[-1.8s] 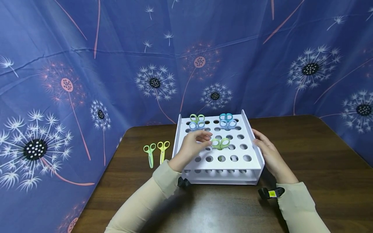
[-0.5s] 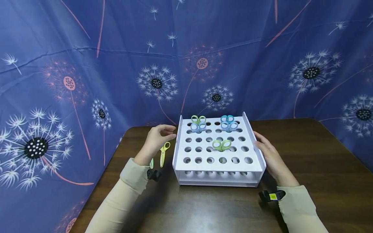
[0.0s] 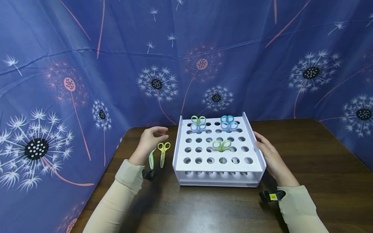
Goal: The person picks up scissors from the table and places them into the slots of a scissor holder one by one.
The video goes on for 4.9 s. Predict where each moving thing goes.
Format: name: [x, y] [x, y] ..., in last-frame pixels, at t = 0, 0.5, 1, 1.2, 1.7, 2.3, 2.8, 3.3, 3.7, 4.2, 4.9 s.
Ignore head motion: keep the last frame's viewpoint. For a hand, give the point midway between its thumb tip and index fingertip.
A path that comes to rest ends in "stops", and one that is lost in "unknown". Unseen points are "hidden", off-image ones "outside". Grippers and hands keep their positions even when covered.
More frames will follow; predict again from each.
left hand: [170, 134] [164, 137] [157, 141] [153, 142] [149, 143] [150, 146] [149, 149] [148, 150] [146, 150] stops

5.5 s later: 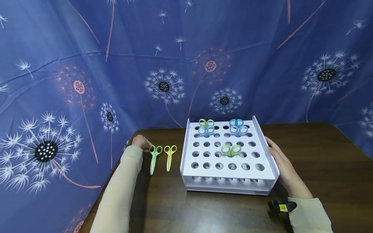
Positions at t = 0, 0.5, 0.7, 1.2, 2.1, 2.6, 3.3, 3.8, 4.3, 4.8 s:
green scissors: [154, 157] [154, 151] [154, 148] [157, 140] [165, 135] [169, 131] [169, 125] [167, 121] [166, 119] [166, 118]
left hand: [153, 147] [153, 141] [153, 138] [156, 130] [163, 125] [166, 121] [164, 116] [161, 113] [159, 111] [158, 111]

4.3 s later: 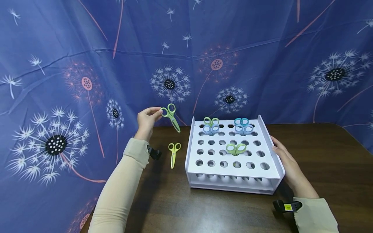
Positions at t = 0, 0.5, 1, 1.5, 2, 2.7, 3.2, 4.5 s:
green scissors: [171, 116] [171, 115] [172, 116] [174, 115] [175, 114] [183, 118] [192, 122] [215, 141]
left hand: [164, 109] [163, 109] [164, 109] [165, 109] [166, 108] [173, 110] [182, 114] [206, 132]

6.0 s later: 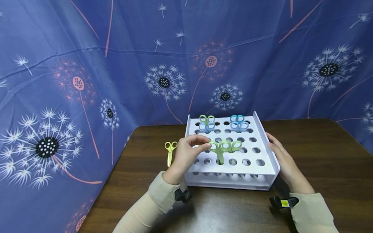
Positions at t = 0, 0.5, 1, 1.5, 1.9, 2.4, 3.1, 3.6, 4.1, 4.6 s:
green scissors: [219, 151] [220, 153] [220, 156] [220, 156] stops
left hand: [215, 144] [216, 147] [217, 150] [216, 150] [216, 150] [216, 152] [215, 151] [215, 152] [210, 153] [202, 150]

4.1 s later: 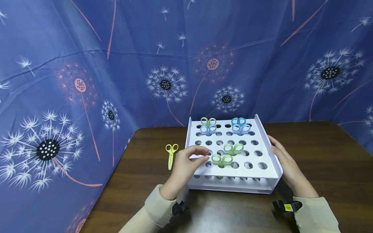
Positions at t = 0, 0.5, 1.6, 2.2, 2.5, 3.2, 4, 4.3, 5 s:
left hand: [213, 155] [204, 152] [185, 144] [180, 141] [176, 141] [173, 140] [173, 142] [171, 142] [171, 145]

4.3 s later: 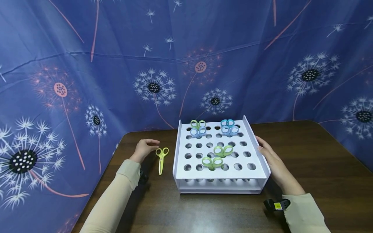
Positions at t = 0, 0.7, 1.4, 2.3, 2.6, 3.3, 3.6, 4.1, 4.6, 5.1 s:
yellow scissors: [161, 159] [161, 159] [161, 159] [161, 157] [160, 158] [159, 154] [158, 150] [160, 144] [159, 135] [159, 129]
left hand: [161, 146] [161, 149] [161, 148] [159, 152] [157, 151] [155, 148] [154, 142] [156, 135] [154, 124] [154, 119]

